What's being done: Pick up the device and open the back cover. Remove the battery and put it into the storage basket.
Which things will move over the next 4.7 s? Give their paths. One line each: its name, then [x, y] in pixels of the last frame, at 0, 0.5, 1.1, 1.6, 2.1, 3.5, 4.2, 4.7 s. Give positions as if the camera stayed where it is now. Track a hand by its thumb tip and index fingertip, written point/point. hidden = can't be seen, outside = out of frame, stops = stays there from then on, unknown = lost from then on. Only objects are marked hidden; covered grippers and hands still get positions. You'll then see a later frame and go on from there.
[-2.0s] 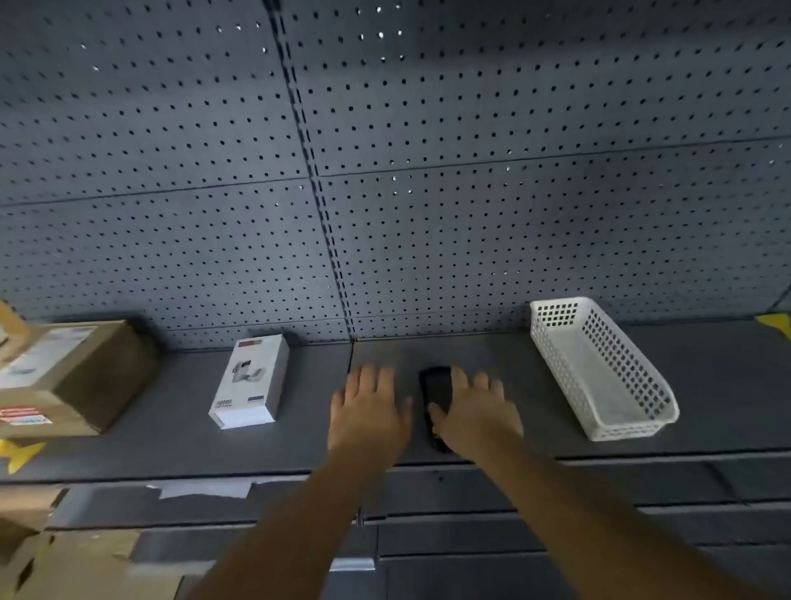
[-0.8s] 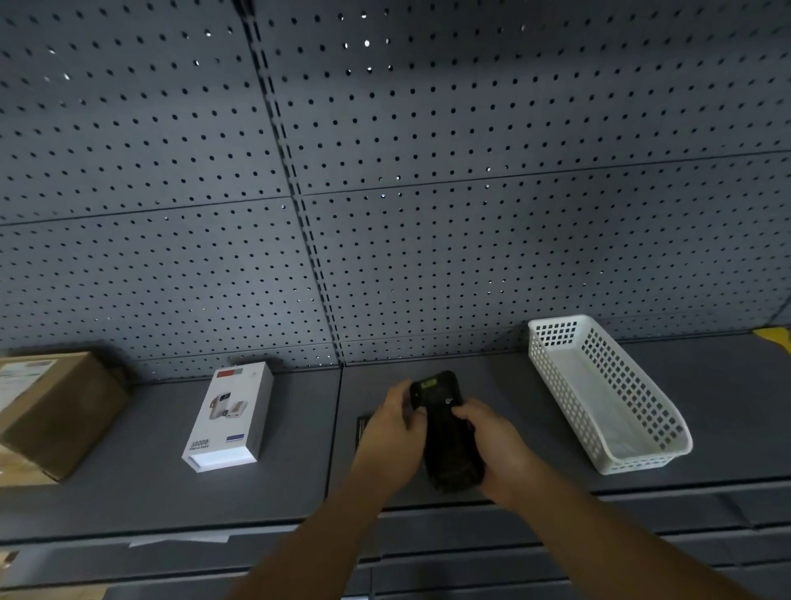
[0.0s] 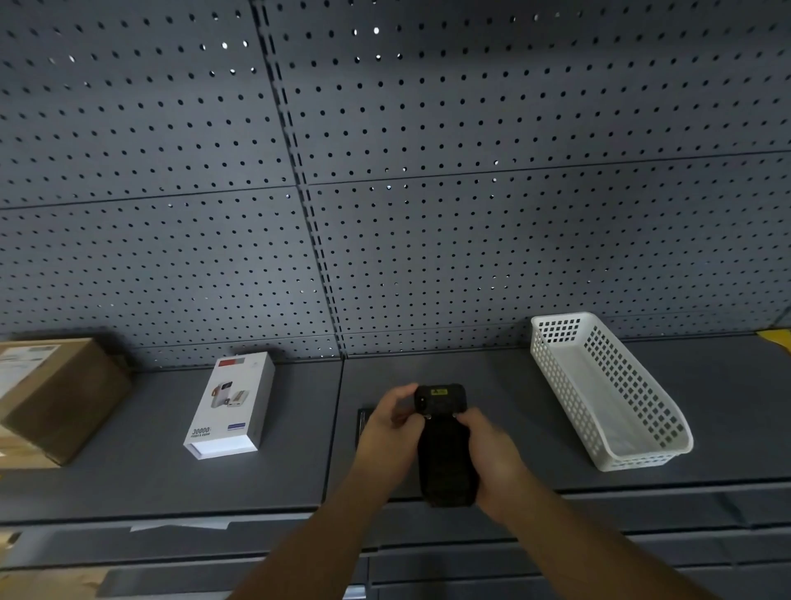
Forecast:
black handheld scanner device: [445, 444] [445, 441] [451, 433] [459, 438] [471, 426] [480, 421] [481, 421] [523, 415]
black back cover: [446, 460] [447, 457] [452, 446] [456, 441] [420, 431] hidden hidden [415, 460]
black battery with red label: hidden hidden hidden hidden [470, 432] [478, 431] [479, 434] [476, 389]
left hand: [417, 416]/[421, 388] [424, 410]/[425, 384] [432, 401]/[437, 387] [473, 431]/[447, 414] [441, 426]/[419, 410] [476, 453]/[486, 411] [480, 465]/[489, 418] [488, 411]/[488, 367]
right hand: [456, 414]/[436, 425] [459, 408]/[441, 416] [480, 396]/[433, 407] [477, 406]/[441, 420] [490, 395]/[461, 410] [501, 389]/[459, 401] [497, 387]/[460, 400] [551, 381]/[502, 396]

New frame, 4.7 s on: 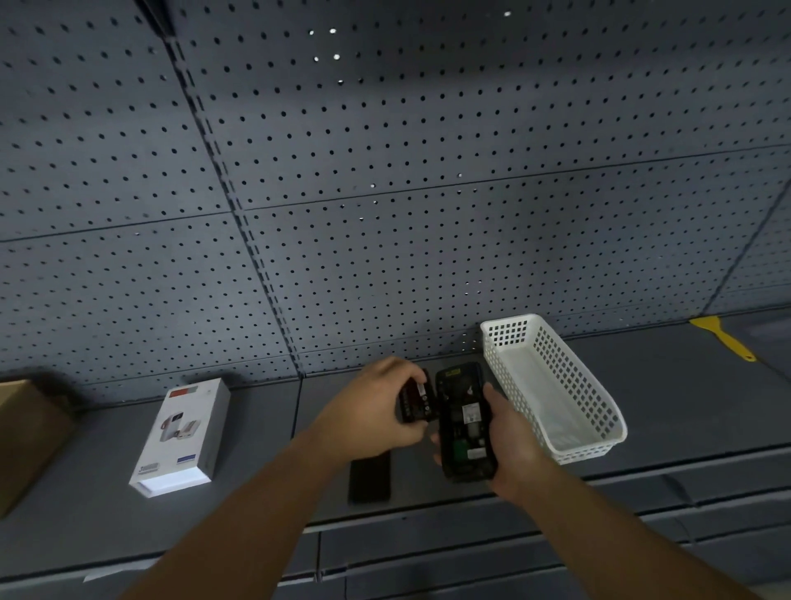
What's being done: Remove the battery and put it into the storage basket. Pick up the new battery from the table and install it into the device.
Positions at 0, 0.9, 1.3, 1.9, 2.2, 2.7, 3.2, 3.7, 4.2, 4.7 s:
black handheld scanner device: [465, 421] [692, 465] [683, 458] [513, 423] [437, 435] [397, 437] [405, 429] stops
black battery with red label: [417, 400] [577, 410] [572, 424] [552, 414] stops
black battery with white label: [326, 445] [326, 445] [326, 445] [326, 445] [326, 445] [333, 446] [356, 408] [393, 437] [396, 439] [401, 435]
left hand: [427, 421]/[426, 377] [580, 422]/[569, 392] [565, 420]/[563, 396] [457, 367]/[448, 351] [350, 421]/[351, 394] [322, 470]/[333, 424] [358, 431]/[364, 392] [389, 463]/[402, 431] [392, 459]/[405, 423] [402, 453]/[407, 416]
right hand: [489, 385]/[447, 403] [736, 439]/[668, 438] [728, 432]/[659, 430] [541, 386]/[494, 392] [462, 398]/[416, 414] [419, 401]/[376, 421] [425, 395]/[389, 409] stops

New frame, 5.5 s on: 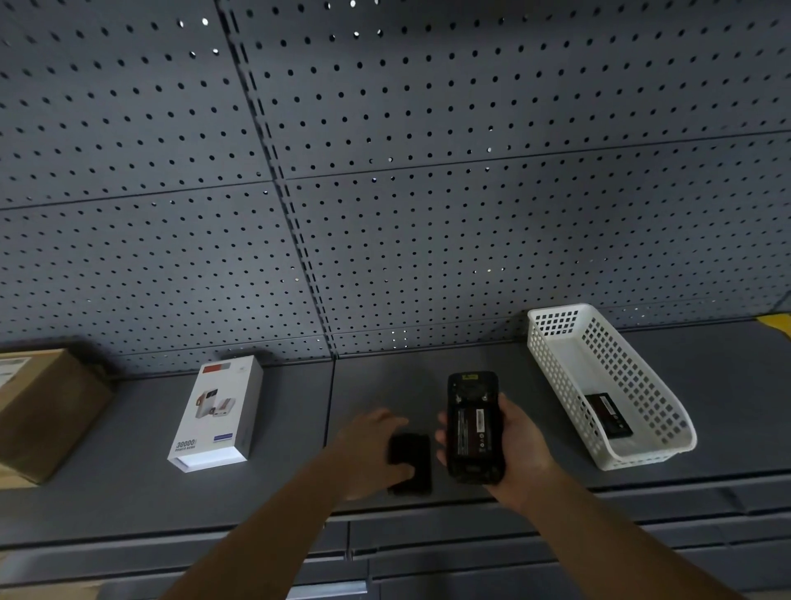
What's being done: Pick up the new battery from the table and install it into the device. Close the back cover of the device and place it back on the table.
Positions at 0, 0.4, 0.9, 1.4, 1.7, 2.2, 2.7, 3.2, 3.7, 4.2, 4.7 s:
black handheld scanner device: [475, 427] [475, 428] [476, 428] [466, 427] [466, 426] [463, 424] [461, 425] [440, 438] [440, 432] stops
black back cover: [410, 463] [411, 461] [404, 443] [457, 423] [462, 430] [461, 435] [462, 440] [441, 454] [442, 449] stops
left hand: [411, 469]/[407, 414] [411, 485]/[410, 427] [402, 433]/[402, 420] [447, 408]/[449, 386] [449, 416]/[455, 393] [456, 415]/[457, 392] [452, 417]/[428, 391] [435, 415]/[438, 415] [436, 426]/[441, 421] [432, 438]/[435, 421] [429, 424]/[424, 420]
right hand: [499, 394]/[455, 403] [500, 396]/[456, 406] [502, 397]/[458, 405] [490, 394]/[441, 400] [490, 391]/[441, 399] [485, 389]/[436, 396] [471, 399]/[438, 402] [447, 415]/[435, 422] [442, 428]/[439, 422] [445, 447]/[441, 426] [444, 424]/[439, 423]

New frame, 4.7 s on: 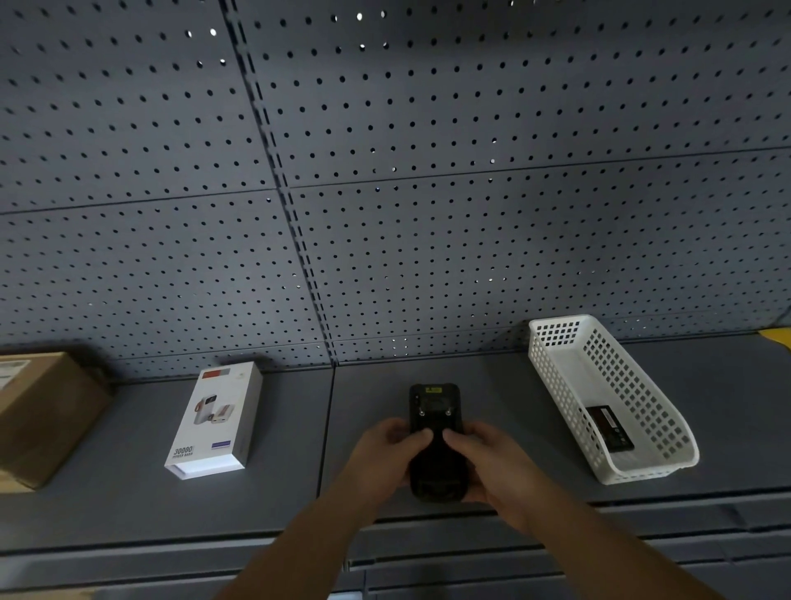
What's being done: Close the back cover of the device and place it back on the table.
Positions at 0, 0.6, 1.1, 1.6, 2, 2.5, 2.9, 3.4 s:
black handheld scanner device: [436, 442] [437, 449] [439, 455] [438, 458] [437, 455] [419, 437] [433, 441] [442, 444]
black back cover: [438, 459] [438, 466] [440, 472] [440, 475] [439, 472] hidden hidden hidden
left hand: [429, 434]/[424, 430] [428, 433]/[425, 439] [424, 440]/[424, 424] [425, 442]/[421, 431] [426, 437]/[410, 426] [432, 426]/[436, 429] [429, 435]/[438, 431] [426, 451]/[433, 444]
right hand: [444, 435]/[439, 433] [444, 433]/[448, 414] [445, 439]/[447, 420] [444, 442]/[450, 428] [442, 436]/[452, 416] [447, 425]/[432, 426] [451, 445]/[437, 443] [457, 454]/[457, 445]

